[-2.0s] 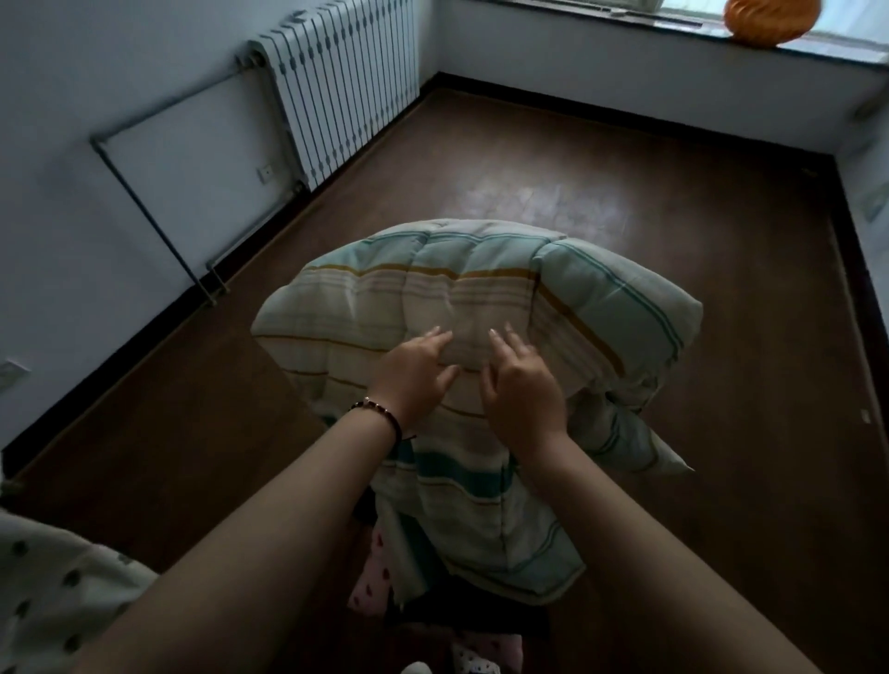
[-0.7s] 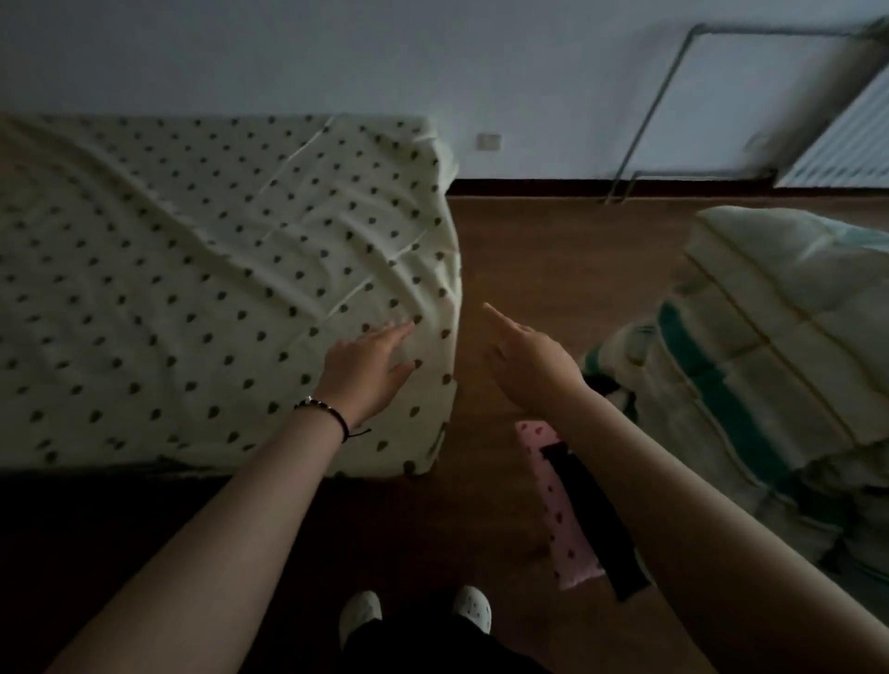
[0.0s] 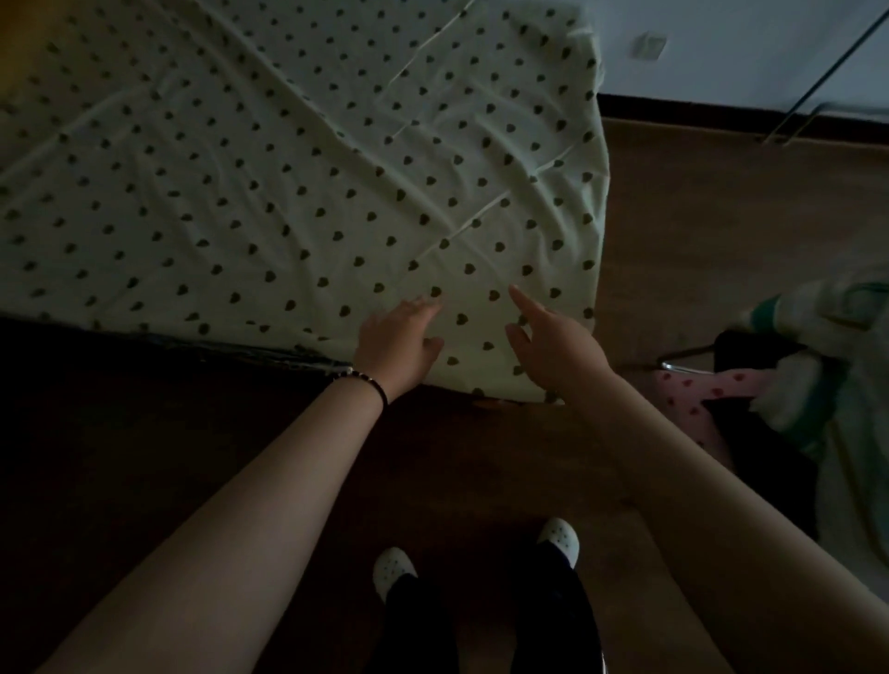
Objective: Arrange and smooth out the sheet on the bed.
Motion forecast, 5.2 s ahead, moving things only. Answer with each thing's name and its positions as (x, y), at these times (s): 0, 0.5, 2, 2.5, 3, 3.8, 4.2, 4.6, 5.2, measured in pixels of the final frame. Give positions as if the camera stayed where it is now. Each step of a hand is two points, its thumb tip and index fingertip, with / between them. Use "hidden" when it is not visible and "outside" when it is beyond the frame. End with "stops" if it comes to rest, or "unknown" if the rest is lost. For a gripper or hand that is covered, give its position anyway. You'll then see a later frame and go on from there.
cream bed sheet with heart pattern: (306, 188) (306, 188) (411, 231) (409, 224) (404, 232) (408, 257) (411, 269) stops
left hand: (444, 333)/(440, 296) (437, 390)/(441, 358) (484, 365)/(486, 364) (486, 358)/(485, 353) (484, 377)/(485, 379) (496, 426)/(497, 411) (490, 444)/(488, 437) (480, 446)/(488, 440) (487, 446)/(489, 443)
right hand: (512, 319)/(517, 277) (471, 381)/(478, 345) (528, 359)/(529, 364) (533, 366)/(531, 370) (527, 376)/(529, 362) (528, 412)/(523, 398) (539, 438)/(538, 438) (541, 446)/(537, 440) (559, 391)/(561, 387)

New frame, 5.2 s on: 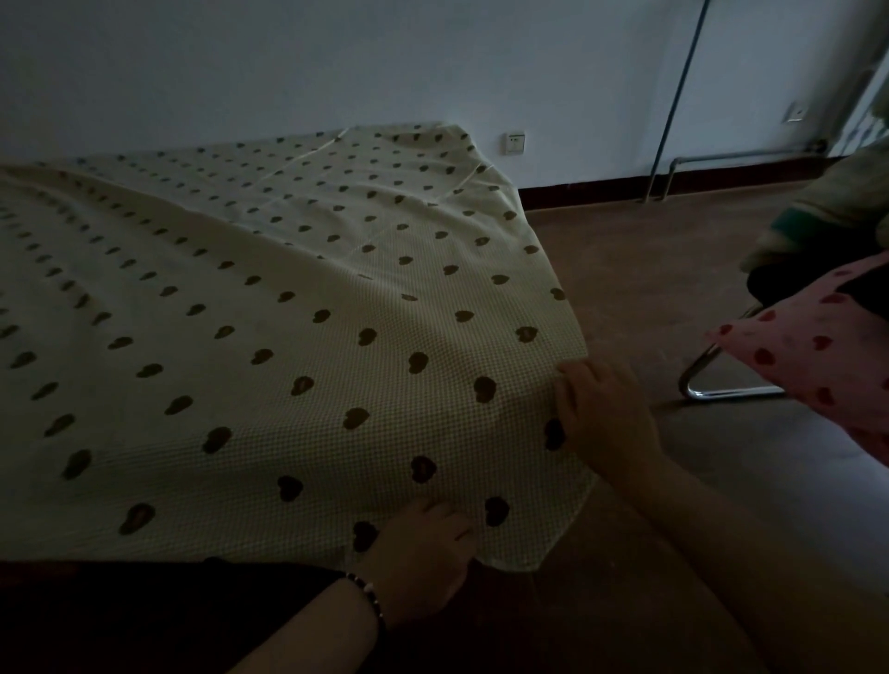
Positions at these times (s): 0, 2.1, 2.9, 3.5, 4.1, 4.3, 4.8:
cream bed sheet with heart pattern: (278, 320) (372, 302) (340, 308) (310, 303) (319, 315) (313, 319) (346, 322)
left hand: (464, 575)/(467, 565) (629, 422)/(618, 423) (604, 455)/(610, 425) (564, 530)/(592, 434) (553, 508)/(560, 444) (545, 505)/(553, 443) (524, 423)/(518, 421)
right hand: (564, 383)/(565, 377) (624, 343)/(603, 350) (660, 437)/(663, 453) (600, 432)/(592, 423) (594, 481)/(594, 445) (594, 471)/(597, 458) (557, 456)/(615, 399)

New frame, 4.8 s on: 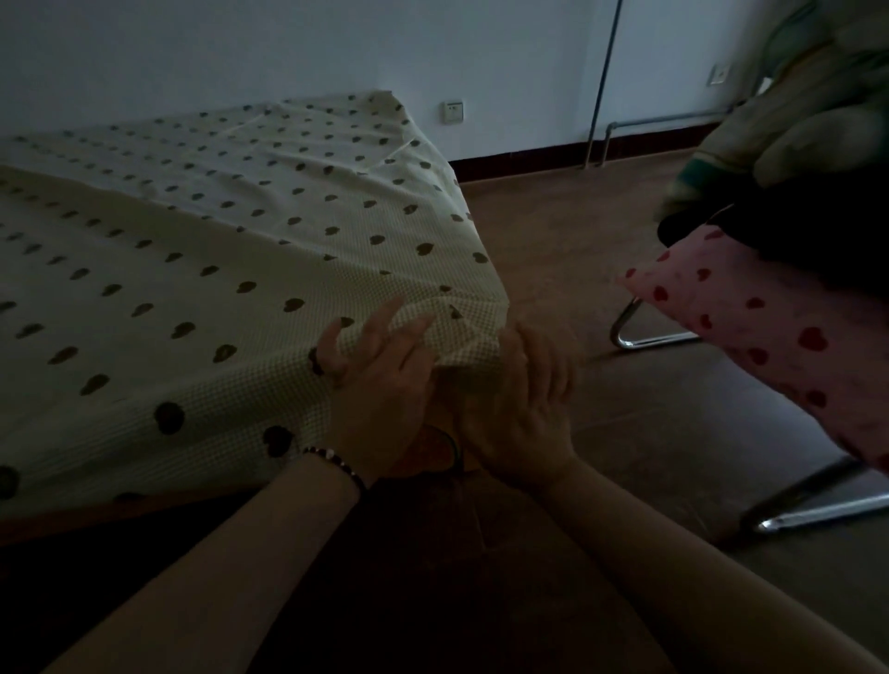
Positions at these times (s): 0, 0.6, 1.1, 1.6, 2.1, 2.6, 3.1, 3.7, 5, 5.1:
cream bed sheet with heart pattern: (236, 271) (201, 283) (228, 287) (104, 279) outside outside outside outside outside outside
left hand: (427, 361)/(425, 360) (473, 402)/(449, 398) (447, 475)/(446, 461) (216, 448)/(208, 411) outside/(8, 486) outside outside outside (3, 616)/(22, 594) outside/(4, 587)
right hand: (459, 387)/(509, 331) (487, 376)/(494, 325) (516, 507)/(491, 482) (293, 409)/(274, 361) (140, 518)/(129, 454) outside outside outside outside outside

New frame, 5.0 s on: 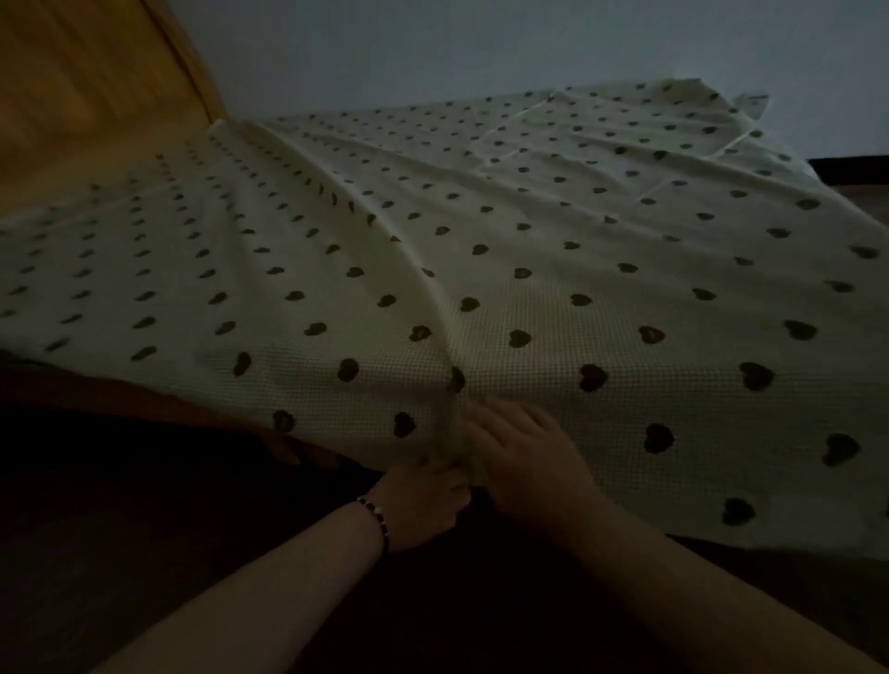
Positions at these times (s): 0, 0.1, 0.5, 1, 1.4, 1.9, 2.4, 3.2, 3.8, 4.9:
cream bed sheet with heart pattern: (458, 264) (462, 262) (423, 231) (215, 251) (144, 235) (170, 220) (160, 232) (241, 271) (170, 256) (75, 231)
left hand: (456, 516)/(460, 502) (460, 501)/(457, 491) (307, 435)/(314, 412) (142, 422)/(158, 392) (128, 355)/(149, 333) (194, 331)/(192, 301) (197, 336)/(174, 286) (145, 474)/(171, 465) (8, 427)/(22, 417) (18, 331)/(38, 324)
right hand: (477, 457)/(466, 422) (467, 412)/(456, 368) (411, 399)/(407, 358) (181, 427)/(178, 381) (177, 380)/(168, 330) (223, 347)/(237, 298) (183, 337)/(205, 321) (200, 469)/(206, 458) (73, 440)/(61, 422) (39, 361)/(75, 323)

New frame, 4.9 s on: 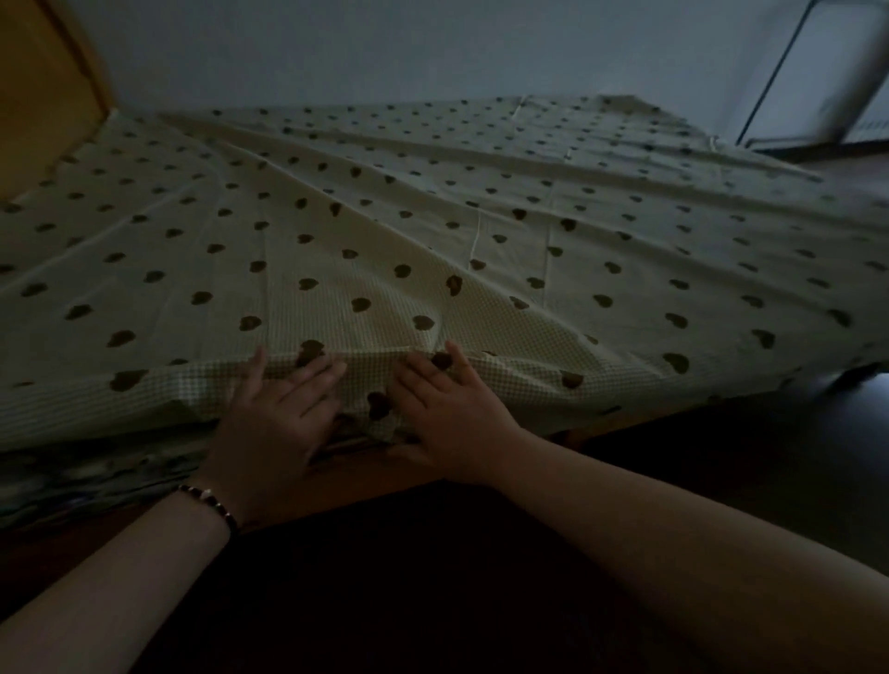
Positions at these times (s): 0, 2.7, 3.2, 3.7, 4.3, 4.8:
cream bed sheet with heart pattern: (410, 243) (260, 312) (231, 337) (204, 360) (237, 355) (265, 337)
left hand: (328, 415)/(330, 398) outside outside outside outside outside
right hand: (392, 444)/(391, 379) (98, 511)/(81, 512) (141, 542)/(104, 519) (90, 649)/(83, 587) (142, 639)/(98, 595) (123, 579)/(95, 522)

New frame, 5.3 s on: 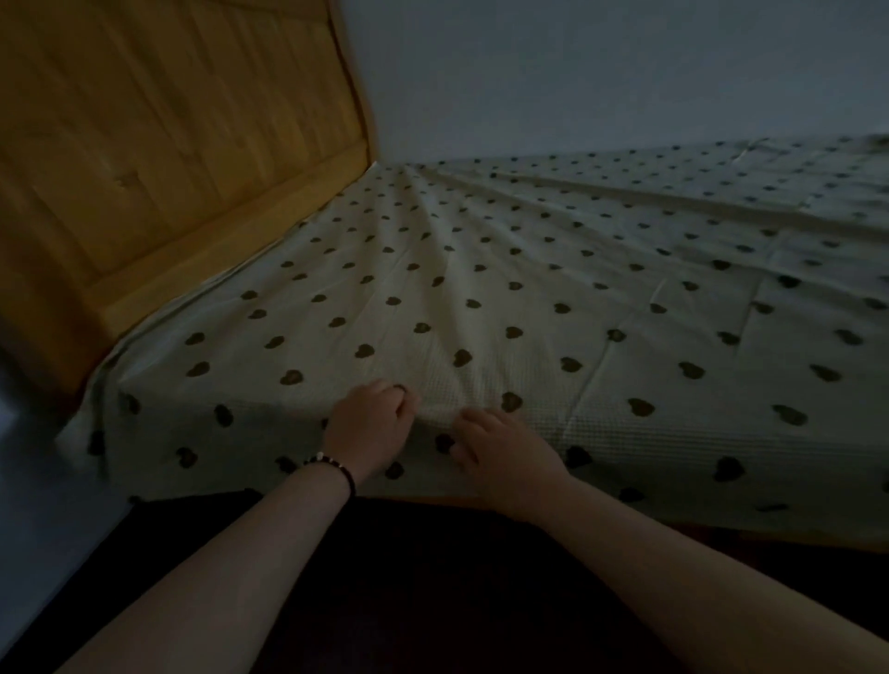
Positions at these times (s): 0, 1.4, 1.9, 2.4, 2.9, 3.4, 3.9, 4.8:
cream bed sheet with heart pattern: (521, 313) (670, 270) (655, 255) (650, 227) (659, 192) (649, 212) (668, 213) (814, 204)
left hand: (412, 390)/(401, 418) (647, 329)/(637, 316) (644, 342)/(635, 322) (632, 343)/(633, 325) (648, 230)/(652, 239) (663, 241)/(639, 232) (658, 252)/(633, 236) outside/(866, 213)
right hand: (448, 438)/(448, 419) (696, 328)/(682, 309) (692, 336)/(680, 309) (695, 344)/(678, 306) (690, 252)/(660, 232) (683, 237)/(667, 222) (720, 221)/(707, 214) outside/(874, 200)

